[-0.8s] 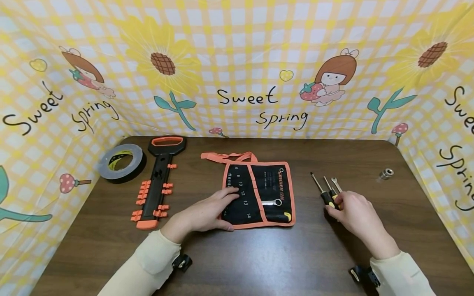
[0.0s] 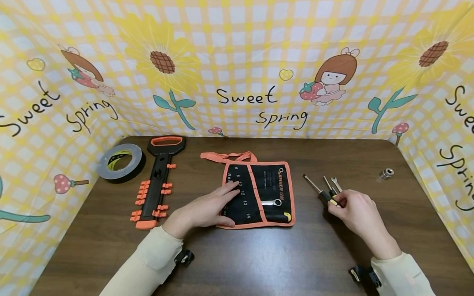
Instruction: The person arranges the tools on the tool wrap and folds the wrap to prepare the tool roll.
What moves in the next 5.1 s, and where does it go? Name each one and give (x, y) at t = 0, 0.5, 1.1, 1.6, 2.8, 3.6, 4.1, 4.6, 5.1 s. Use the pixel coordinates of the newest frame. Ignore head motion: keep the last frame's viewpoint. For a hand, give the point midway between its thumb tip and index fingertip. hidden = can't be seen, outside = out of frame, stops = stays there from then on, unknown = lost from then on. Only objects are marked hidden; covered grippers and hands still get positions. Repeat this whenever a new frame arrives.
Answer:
black screwdriver with yellow accents: (322, 196) (322, 192) (314, 192) (307, 192) (286, 194) (275, 192) (271, 191) stops
right hand: (323, 204) (322, 201) (315, 197) (307, 195) (290, 192) (278, 191) (273, 190) stops

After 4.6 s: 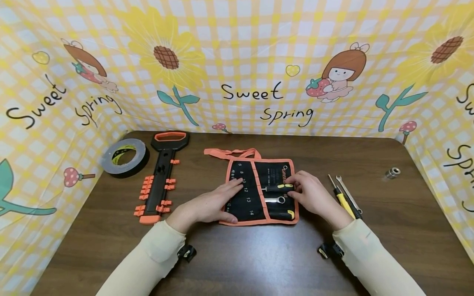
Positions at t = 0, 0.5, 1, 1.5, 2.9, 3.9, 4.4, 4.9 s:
right hand: (277, 187) (275, 188) (274, 187) (273, 185) (272, 186) (286, 186) (299, 188) (317, 194)

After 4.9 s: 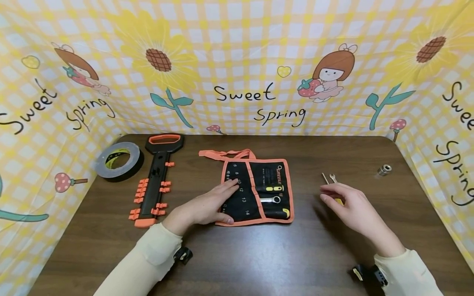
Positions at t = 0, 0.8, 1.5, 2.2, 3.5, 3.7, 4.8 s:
yellow-handled screwdriver: (327, 181) (327, 181) (337, 195) (337, 194) (322, 187) (315, 185) (287, 177)
right hand: (311, 192) (326, 196) (333, 202) (329, 208) (325, 197) (319, 193) (295, 180)

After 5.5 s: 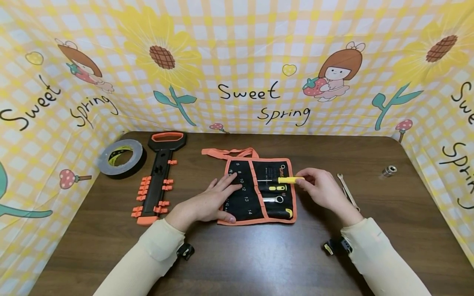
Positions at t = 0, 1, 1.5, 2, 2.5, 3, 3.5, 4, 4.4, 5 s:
yellow-handled screwdriver: (284, 180) (272, 180) (270, 180) stops
right hand: (287, 179) (274, 177) (271, 177) (269, 177) (265, 177) (263, 178) (264, 178) (279, 178) (298, 182) (323, 194)

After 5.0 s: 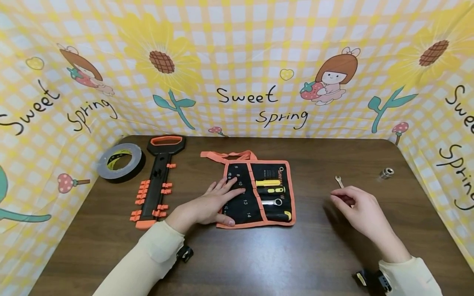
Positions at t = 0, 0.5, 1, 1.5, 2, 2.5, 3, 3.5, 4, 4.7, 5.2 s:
small black screwdriver: (346, 201) (346, 201) (348, 207) (342, 209) (340, 206) (328, 196) (314, 186) (301, 181) (289, 177) (277, 175) (271, 176)
right hand: (321, 196) (336, 207) (342, 215) (340, 217) (339, 213) (327, 202) (314, 192) (301, 185) (290, 179) (278, 175) (271, 173)

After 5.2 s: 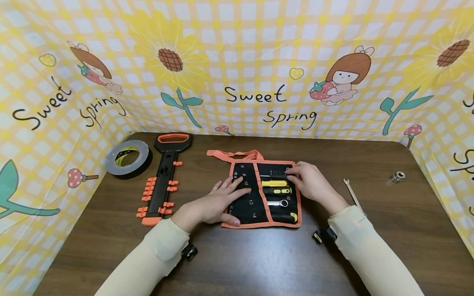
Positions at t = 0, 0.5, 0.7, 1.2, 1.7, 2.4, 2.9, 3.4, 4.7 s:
small black screwdriver: (277, 177) (273, 177) (272, 177) (269, 177) stops
right hand: (278, 174) (275, 173) (273, 173) (269, 173) (265, 173) (263, 172) (260, 173) (266, 172) (314, 184)

